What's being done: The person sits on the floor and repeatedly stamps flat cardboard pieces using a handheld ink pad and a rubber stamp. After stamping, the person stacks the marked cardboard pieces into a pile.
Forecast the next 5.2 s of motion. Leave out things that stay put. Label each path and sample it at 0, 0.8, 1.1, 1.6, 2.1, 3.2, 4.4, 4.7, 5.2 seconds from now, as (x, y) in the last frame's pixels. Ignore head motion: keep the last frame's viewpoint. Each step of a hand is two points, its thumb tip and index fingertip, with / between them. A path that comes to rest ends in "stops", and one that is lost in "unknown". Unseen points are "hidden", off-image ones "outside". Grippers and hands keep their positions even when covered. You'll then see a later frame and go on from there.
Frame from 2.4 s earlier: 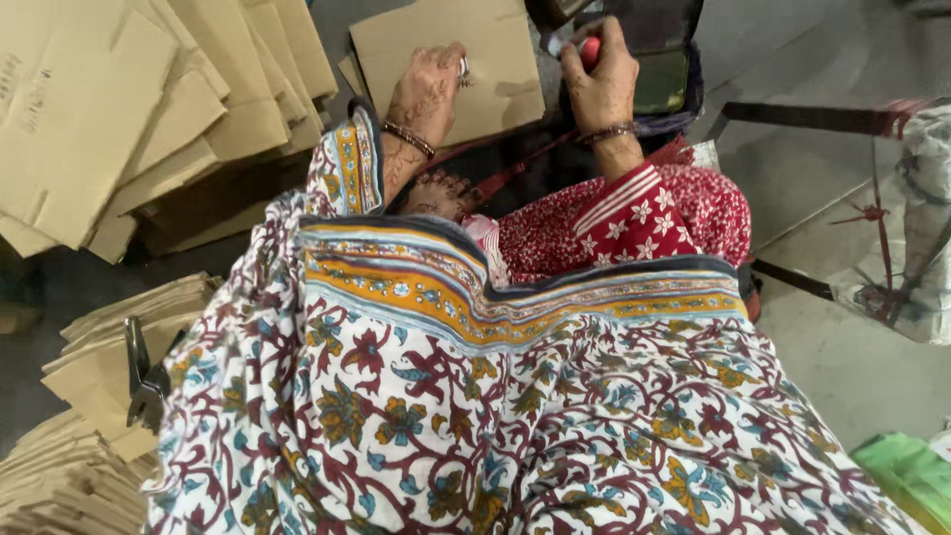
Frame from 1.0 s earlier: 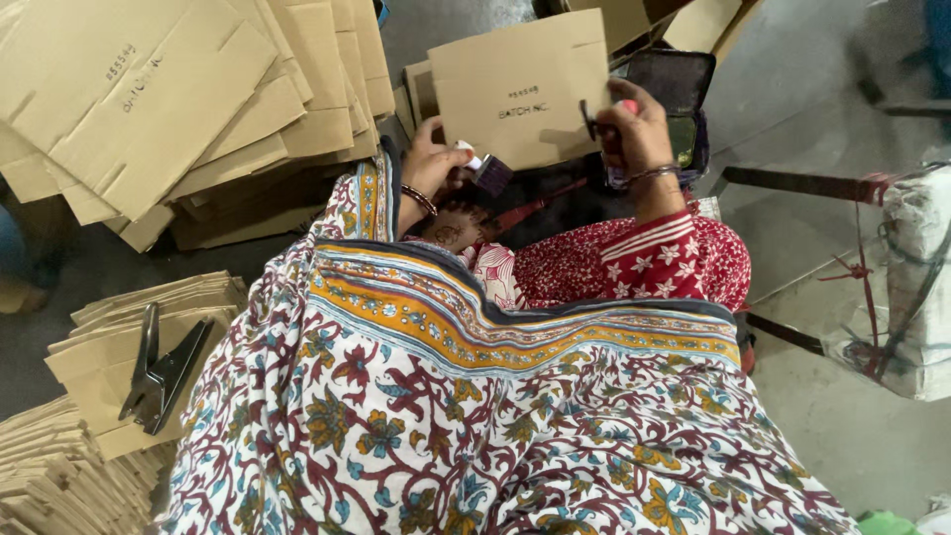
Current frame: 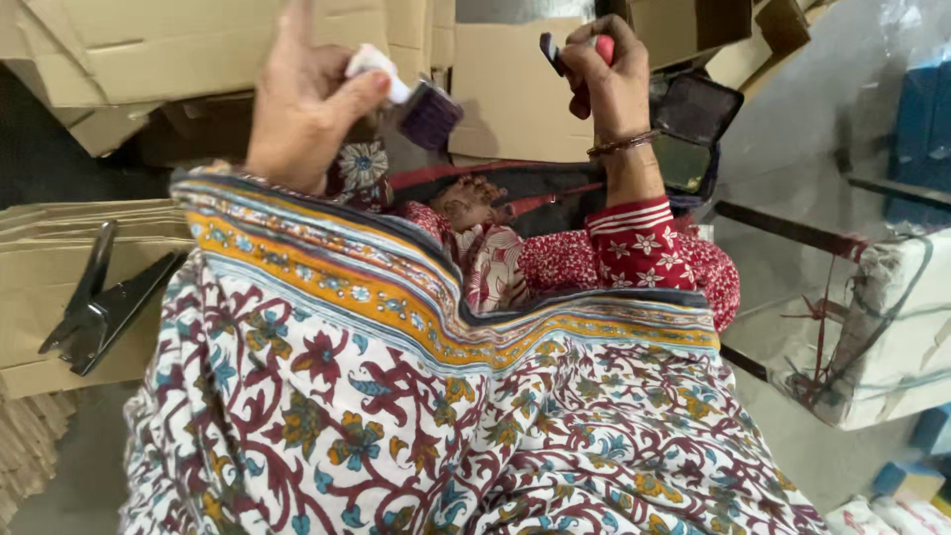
white-handled number stamp: (407, 98) (483, 155) (484, 114) (511, 104) (445, 146) (501, 138) (479, 134) (505, 120) (512, 101)
red-handled rubber stamp: (580, 52) (489, 114) (585, 102) (619, 116) (556, 134) (708, 108) (497, 116) (535, 119) (607, 125)
flat cardboard piece: (516, 89) (516, 89) (516, 89) (516, 89) (523, 99) (615, 50) outside stops
left hand: (374, 83)/outside (478, 151)/(476, 68) (481, 125)/(488, 98) (498, 112)/(510, 95) (436, 132)/(422, 92) (483, 128)/(476, 35) (464, 131)/(443, 25) (493, 121)/(502, 19) (495, 112)/(515, 93)
right hand: (573, 54)/(578, 44) (491, 119)/(512, 104) (585, 101)/(594, 94) (611, 114)/(619, 112) (550, 138)/(570, 109) (726, 105)/(698, 64) (501, 111)/(523, 83) (496, 107)/(522, 78) (603, 123)/(615, 121)

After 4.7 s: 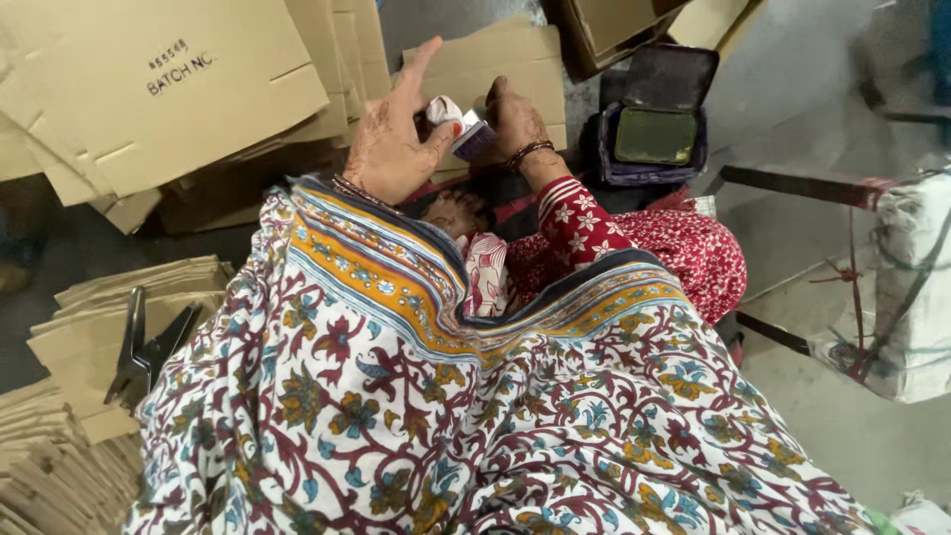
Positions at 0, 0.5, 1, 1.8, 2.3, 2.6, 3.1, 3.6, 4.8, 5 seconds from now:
white-handled number stamp: (462, 128) (491, 104) (450, 98) (442, 159) (434, 158) (464, 162) (417, 129) (235, 130) (473, 96) (479, 106)
red-handled rubber stamp: (522, 115) (593, 106) (552, 122) (545, 125) (523, 133) (585, 103) (635, 40) (500, 42) (592, 101) (581, 99)
flat cardboard piece: (484, 86) (484, 86) (484, 86) (459, 103) (457, 104) (489, 89) (465, 20) (135, 83) stops
left hand: (454, 130)/(433, 34) (476, 118)/(491, 95) (442, 97)/(439, 71) (429, 153)/(390, 108) (419, 149)/(403, 128) (447, 153)/(423, 111) (386, 120)/(335, 21) (191, 140)/(98, 69) (471, 107)/(473, 91) (470, 118)/(476, 103)
right hand: (481, 111)/(502, 78) (587, 105)/(601, 100) (540, 126)/(560, 104) (544, 126)/(554, 97) (523, 135)/(527, 104) (584, 105)/(577, 86) (650, 38)/outside (494, 49)/(499, 39) (590, 98)/(603, 89) (576, 99)/(588, 91)

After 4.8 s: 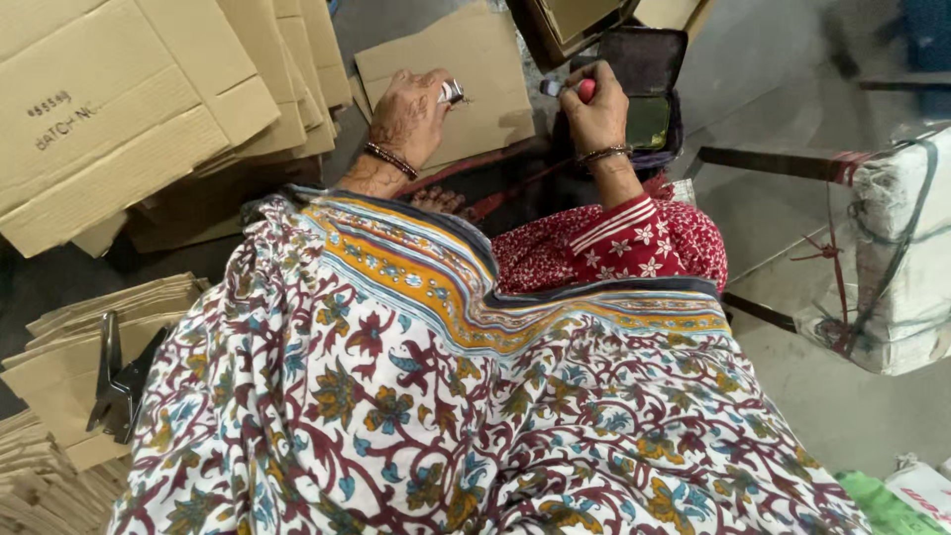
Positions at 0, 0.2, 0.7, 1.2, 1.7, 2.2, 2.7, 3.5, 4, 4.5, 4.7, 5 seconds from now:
white-handled number stamp: (449, 92) (457, 101) (410, 138) (420, 166) (441, 159) (451, 151) (447, 131) (363, 123) (409, 147) (448, 116) (454, 97) (457, 95)
red-handled rubber stamp: (571, 89) (559, 87) (509, 120) (507, 114) (529, 100) (543, 90) (616, 51) (509, 63) (457, 115) (519, 80) (573, 86) (543, 87)
flat cardboard piece: (449, 92) (449, 92) (449, 92) (443, 91) (461, 87) (467, 79) (472, 2) (92, 129) stops
left hand: (448, 103)/(449, 87) (449, 114)/(453, 98) (400, 133)/(376, 89) (409, 158)/(384, 123) (427, 152)/(397, 105) (433, 143)/(411, 109) (431, 119)/(361, 8) (333, 110)/(303, 65) (404, 148)/(343, 40) (443, 125)/(443, 88) (450, 107)/(453, 81) (446, 107)/(453, 88)
right hand: (568, 86)/(581, 76) (554, 88)/(565, 79) (503, 126)/(517, 91) (505, 116)/(524, 76) (526, 104)/(541, 70) (543, 91)/(550, 66) (620, 53)/(595, 11) (503, 59)/(507, 49) (450, 116)/(464, 89) (522, 78)/(531, 64) (565, 84)/(578, 73) (539, 89)/(551, 78)

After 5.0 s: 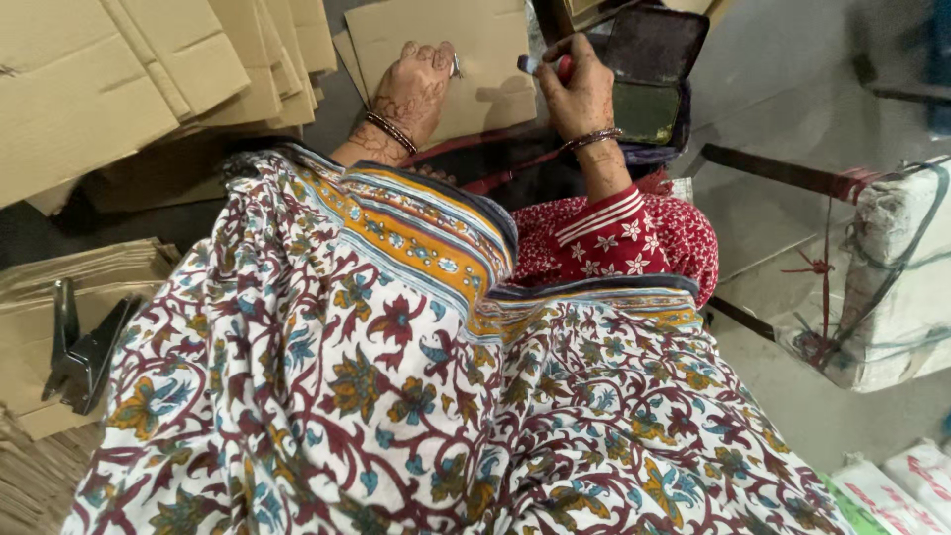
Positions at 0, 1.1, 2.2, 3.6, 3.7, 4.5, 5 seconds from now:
white-handled number stamp: (453, 65) (407, 125) outside (442, 52) (449, 53) (546, 93) (574, 112)
red-handled rubber stamp: (545, 65) (498, 78) outside (641, 42) (635, 41) (734, 45) hidden
flat cardboard piece: (443, 68) (430, 56) (1, 22) stops
left hand: (440, 78)/(449, 57) (390, 119)/(364, 80) outside (448, 68)/(452, 33) (445, 73)/(448, 41) (499, 82)/(508, 60) (533, 97)/(541, 75)
right hand: (541, 67)/(555, 56) (492, 78)/(513, 44) outside (627, 36)/(644, 31) (624, 40)/(640, 35) (725, 37)/(736, 33) unknown

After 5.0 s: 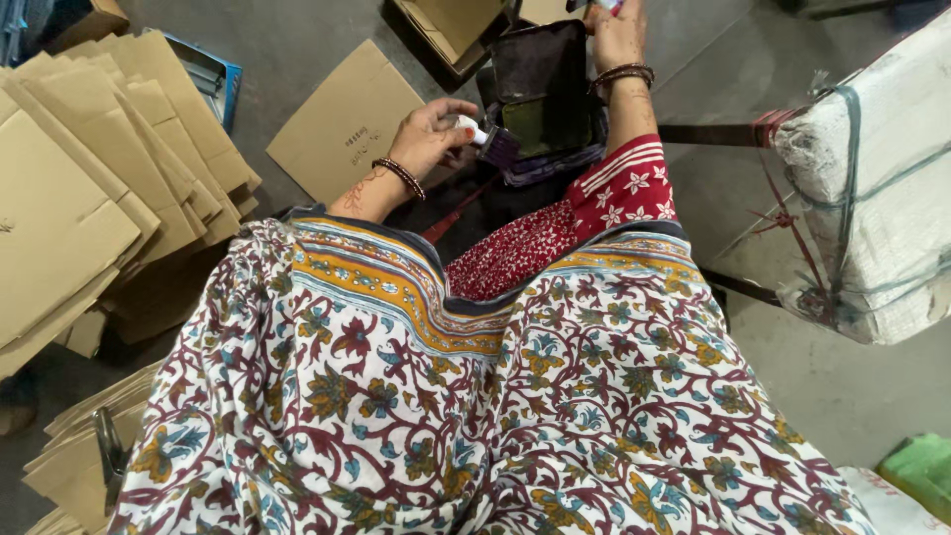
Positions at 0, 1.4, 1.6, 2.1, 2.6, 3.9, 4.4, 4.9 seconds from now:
white-handled number stamp: (487, 140) (510, 139) stops
flat cardboard piece: (357, 131) (368, 135) (374, 134) (101, 118) (3, 240) stops
left hand: (470, 134)/(474, 111) (345, 130)/(316, 93) (341, 107)/(333, 94) outside unknown

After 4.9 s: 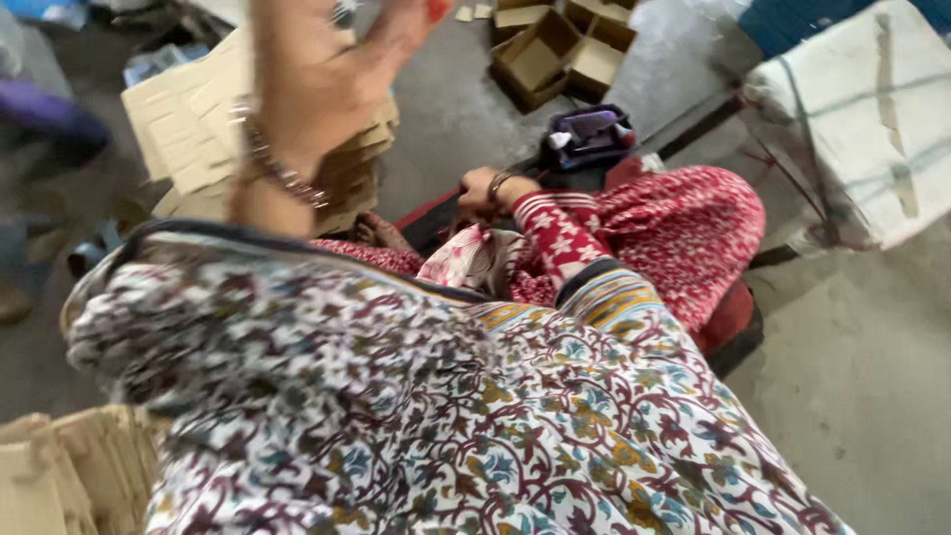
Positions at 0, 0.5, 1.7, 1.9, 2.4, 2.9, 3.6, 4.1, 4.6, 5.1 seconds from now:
flat cardboard piece: (223, 111) (223, 111) (239, 77) hidden hidden hidden hidden hidden hidden hidden
bundle of flat cardboard pieces: hidden hidden (281, 105) (283, 106) (299, 108) (265, 78) (506, 87) (504, 121) (492, 134) (490, 140)
left hand: (396, 8)/(388, 13) (411, 124)/(372, 123) (372, 134)/(355, 160) (348, 132)/(350, 155) (350, 143)/(356, 159) (319, 139)/(284, 156) (465, 153)/(431, 122) (464, 159)/(438, 130) (468, 161)/(447, 133) (456, 168)/(446, 137)
right hand: (460, 205)/(466, 203) outside (235, 55)/(228, 23) (252, 57)/(250, 32) (289, 46)/(277, 18) (318, 41)/(292, 5) (533, 119)/(549, 71) (535, 133)/(565, 93) (521, 127)/(534, 102) (547, 116)/(538, 114)

